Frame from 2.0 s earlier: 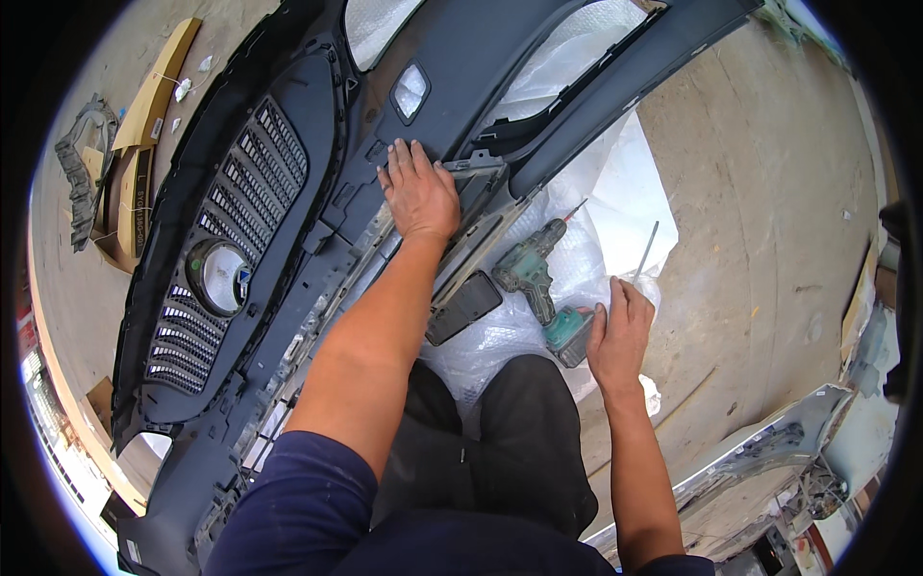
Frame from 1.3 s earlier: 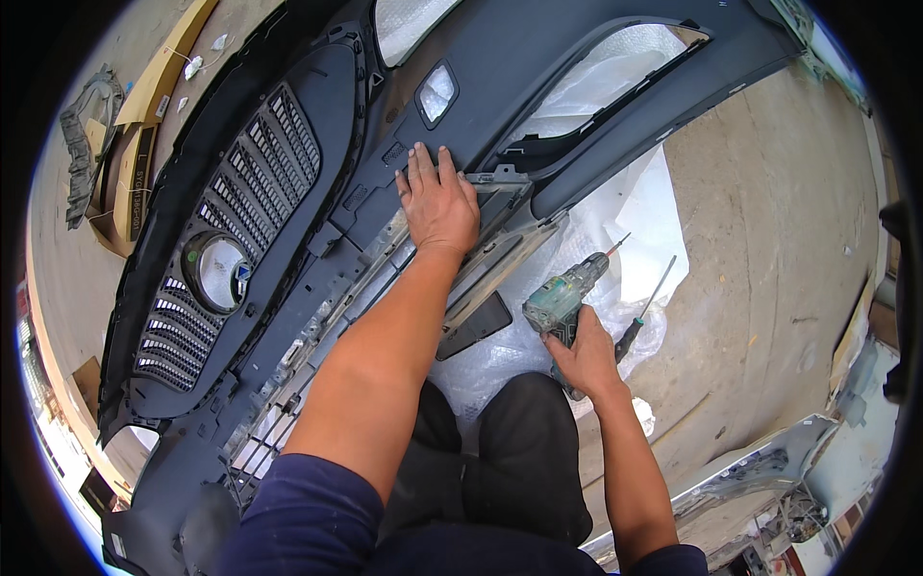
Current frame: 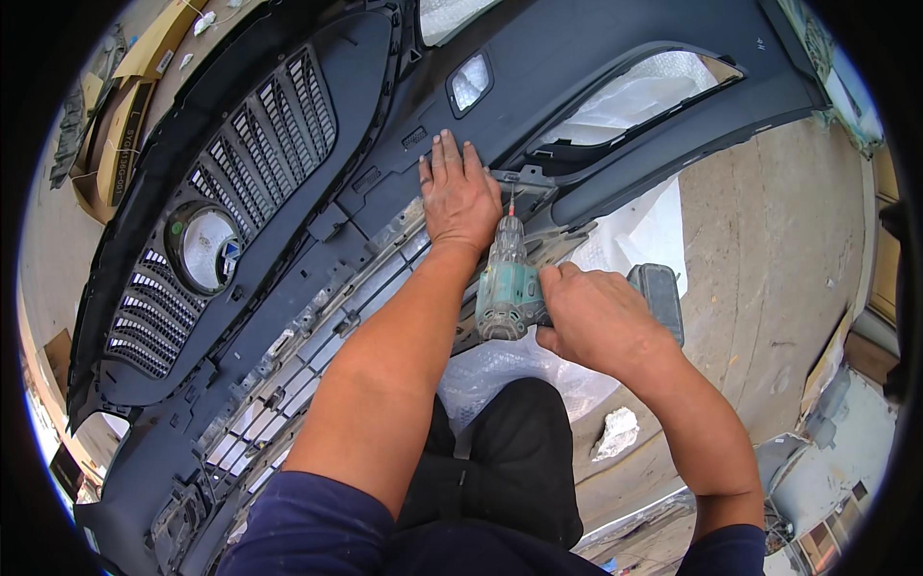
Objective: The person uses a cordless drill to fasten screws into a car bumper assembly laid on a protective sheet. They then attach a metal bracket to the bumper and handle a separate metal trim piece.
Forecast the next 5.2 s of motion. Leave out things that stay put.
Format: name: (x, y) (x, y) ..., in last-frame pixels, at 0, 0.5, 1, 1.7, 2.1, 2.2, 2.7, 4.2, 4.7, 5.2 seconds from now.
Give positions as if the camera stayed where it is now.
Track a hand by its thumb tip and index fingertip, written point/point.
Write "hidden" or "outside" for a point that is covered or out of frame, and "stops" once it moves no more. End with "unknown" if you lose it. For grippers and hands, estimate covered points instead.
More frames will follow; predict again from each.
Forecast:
teal cordless drill: (537, 298) (533, 300) (527, 299) (525, 296) (525, 295) (524, 295) (524, 291) (521, 280) (520, 279) (534, 271)
right hand: (547, 332)/(564, 292) (542, 330)/(560, 292) (545, 312)/(548, 292) (547, 308)/(548, 290) (546, 305)/(547, 287) (545, 303)/(546, 285) (546, 288)/(547, 274) (540, 287)/(538, 263) (540, 288)/(537, 264) (554, 286)/(553, 259)

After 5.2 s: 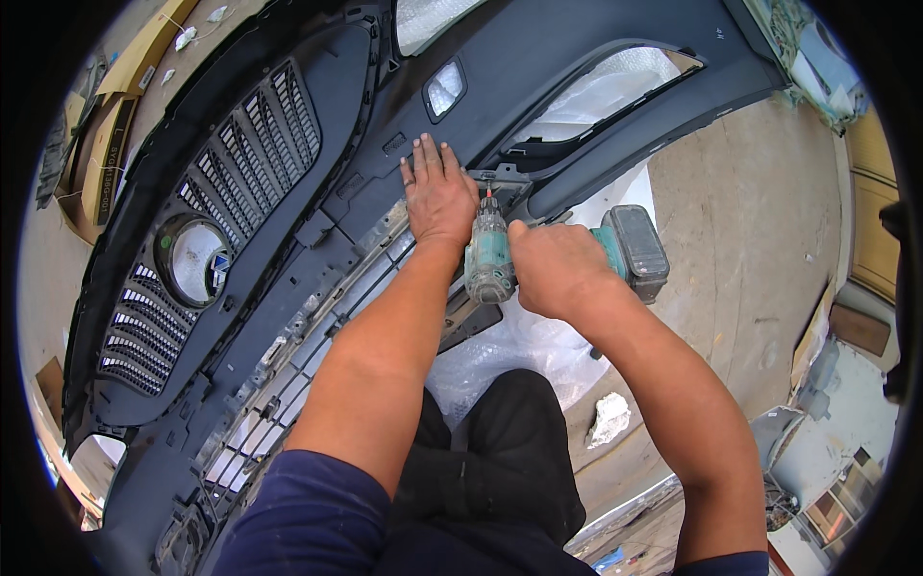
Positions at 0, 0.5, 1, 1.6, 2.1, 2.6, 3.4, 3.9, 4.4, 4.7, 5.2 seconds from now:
teal cordless drill: (516, 259) (510, 254) (513, 255) (589, 357) (559, 356) (568, 368) stops
dark bumper with grille: (326, 236) (324, 237) (326, 232) (322, 236) (331, 233) (338, 231) (372, 299) (217, 489) outside outside (443, 562)
left hand: (460, 170)/(442, 144) (458, 168)/(441, 143) (458, 168)/(440, 141) (456, 172)/(436, 144) (404, 335)/(376, 308) (375, 388)/(372, 361) (283, 529)/(276, 513) unknown
right hand: (536, 273)/(533, 248) (530, 273)/(530, 247) (528, 270)/(528, 246) (576, 373)/(590, 333) (554, 371)/(569, 347) (486, 229)/(444, 230) (574, 338)/(459, 303) unknown

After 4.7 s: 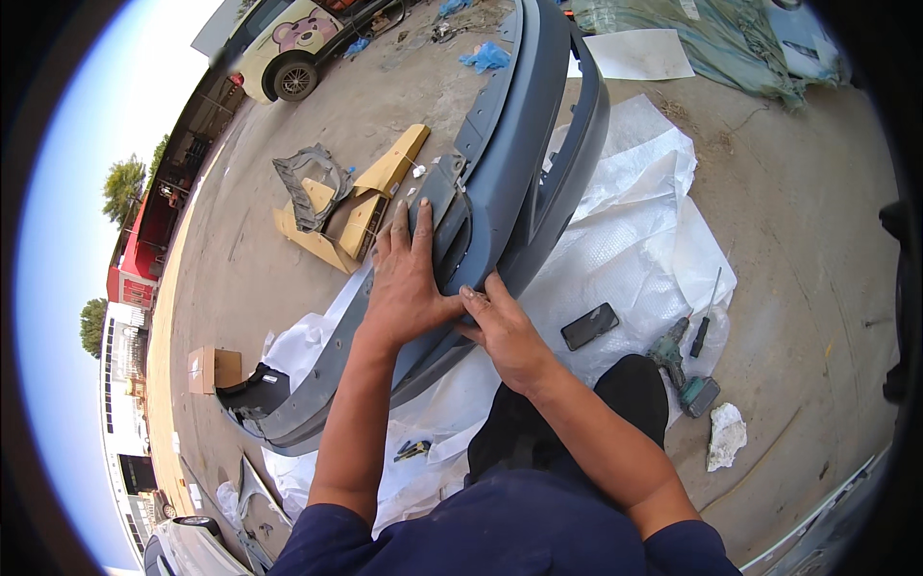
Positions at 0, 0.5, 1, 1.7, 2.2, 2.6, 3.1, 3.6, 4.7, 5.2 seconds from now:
dark bumper with grille: (447, 281) (462, 285) (507, 315) (533, 316) (514, 340) (512, 339) (507, 328) (501, 324) (495, 333) (495, 333)
left hand: (468, 292)/(423, 200) (485, 273)/(439, 201) (534, 293)/(537, 288) (561, 336)/(556, 344) (536, 320)/(536, 325) (540, 338)/(540, 347) (540, 347)/(526, 356) (547, 339)/(537, 326) (555, 328)/(547, 295) (513, 374)/(518, 364)
right hand: (467, 290)/(463, 262) (510, 285)/(500, 288) (579, 304)/(548, 312) (643, 277)/(606, 261) (604, 256)/(555, 262) (753, 360)/(740, 346) (595, 279)/(556, 277) (593, 285)/(571, 273) (552, 329)/(581, 288) (677, 481)/(674, 481)

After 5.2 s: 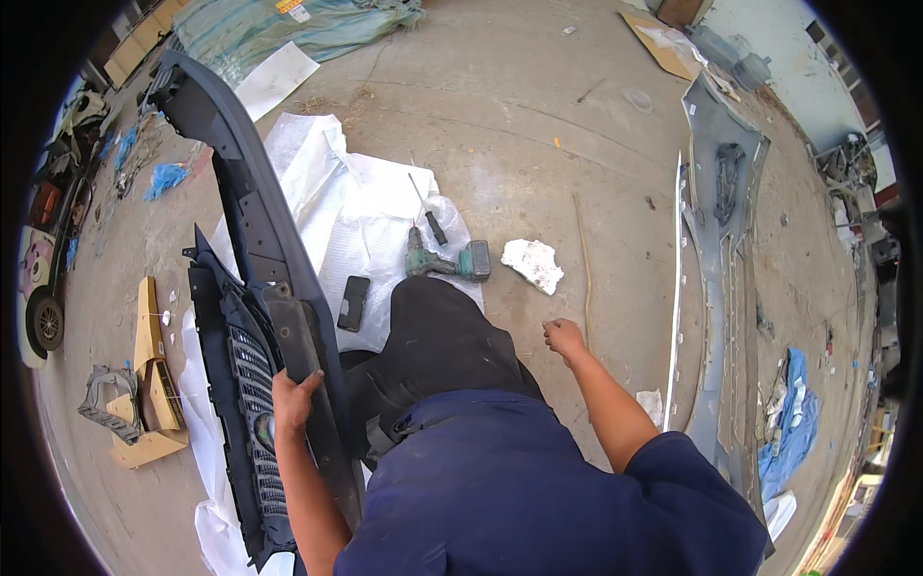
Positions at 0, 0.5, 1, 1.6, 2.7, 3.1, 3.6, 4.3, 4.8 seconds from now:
dark bumper with grille: (281, 360) (264, 325) (295, 308) (293, 304) (263, 337) stops
white bumper shell with grey interior: (714, 310) (714, 310) (714, 310) (718, 399) (689, 341) (667, 341) (674, 350) (658, 363) (657, 363)
left hand: (319, 375)/(317, 367) (311, 364)/(310, 359) (344, 353)/(337, 353) (348, 352)/(341, 354) (416, 323)/(401, 301) (364, 319)/(342, 302) (339, 320)/(333, 292) (349, 340)/(337, 339) (361, 333)/(341, 341)
right hand: (540, 327)/(541, 331) (563, 432)/(564, 438) (578, 401)/(573, 406) (648, 448)/(664, 448) (622, 373)/(629, 382) (610, 414)/(625, 403) (613, 420)/(609, 418) (603, 430)/(600, 426) (591, 445)/(587, 442)

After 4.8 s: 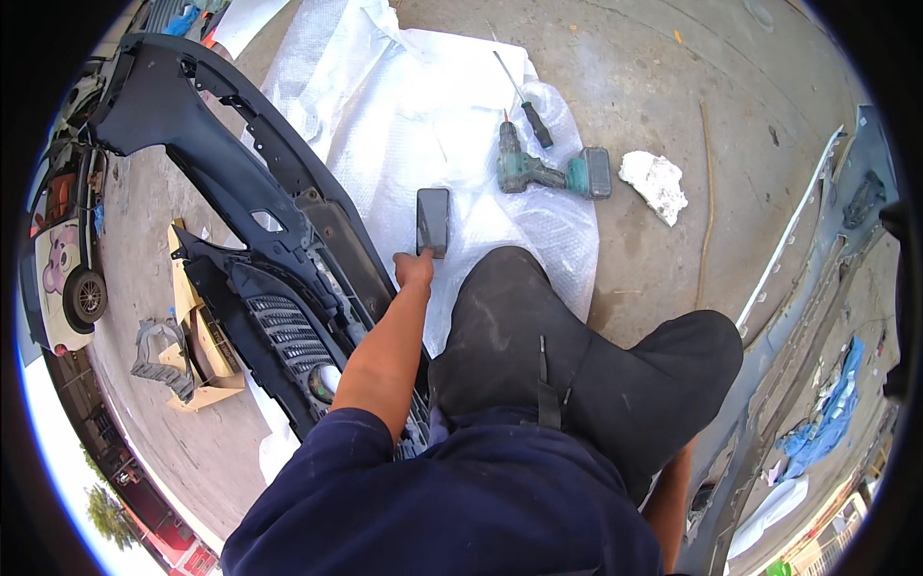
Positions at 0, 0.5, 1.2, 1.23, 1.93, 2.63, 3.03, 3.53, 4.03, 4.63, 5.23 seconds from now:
white bumper shell with grey interior: (772, 346) (772, 346) (771, 343) (771, 344) (769, 353) (767, 350) (768, 346) (765, 368) (766, 383) (765, 388) (785, 356)
left hand: (431, 248)/(406, 257) (428, 248)/(406, 256) (432, 250)/(404, 257) (432, 249)/(404, 258) (410, 232)/(400, 261) (426, 243)/(405, 240) (415, 219)/(404, 239) (421, 218)/(407, 224) (452, 220)/(444, 210) (481, 240)/(476, 228) (550, 276)/(549, 262)
right hand: (678, 403)/(672, 395) (672, 404)/(667, 396) (669, 407)/(665, 398) (669, 408)/(666, 398) (650, 449)/(651, 437) (638, 463)/(636, 453) (636, 469)/(634, 459) (618, 445)/(614, 433) (633, 476)/(636, 472) (659, 575)/(657, 560) outside

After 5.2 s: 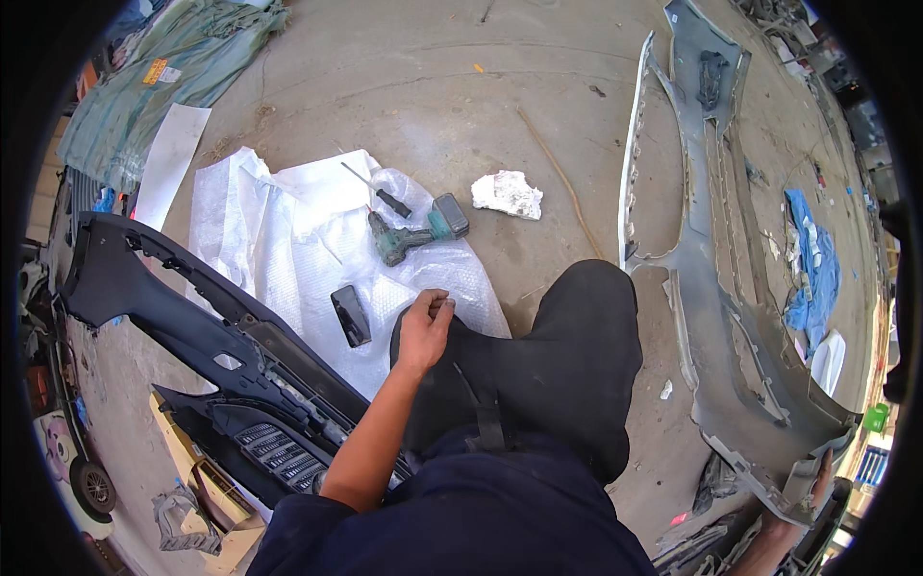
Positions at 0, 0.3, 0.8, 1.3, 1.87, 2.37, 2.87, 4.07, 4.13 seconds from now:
black-handled screwdriver: (378, 192) (378, 192) (378, 192) (378, 192) (378, 192) hidden hidden (486, 199) (500, 200)
white bumper shell with grey interior: (699, 245) (696, 235) (635, 158) (586, 145) (584, 126) (540, 160) (513, 156) (520, 153) (523, 154)
left hand: (449, 304)/(446, 296) (568, 361)/(543, 273) (368, 22)/(399, 22) (340, 172)/(320, 175) (441, 120)/(371, 109) (321, 228)/(316, 202) (284, 147)/(286, 141) (275, 247)/(265, 221) (274, 254)/(263, 228)
right hand: (825, 463)/(820, 445) (827, 390)/(771, 388) (824, 308)/(812, 274) (504, 247)/(521, 184) (499, 185)/(507, 167) (418, 247)/(429, 238) (445, 290)/(450, 278) (533, 243)/(517, 220) (553, 238)/(535, 214)

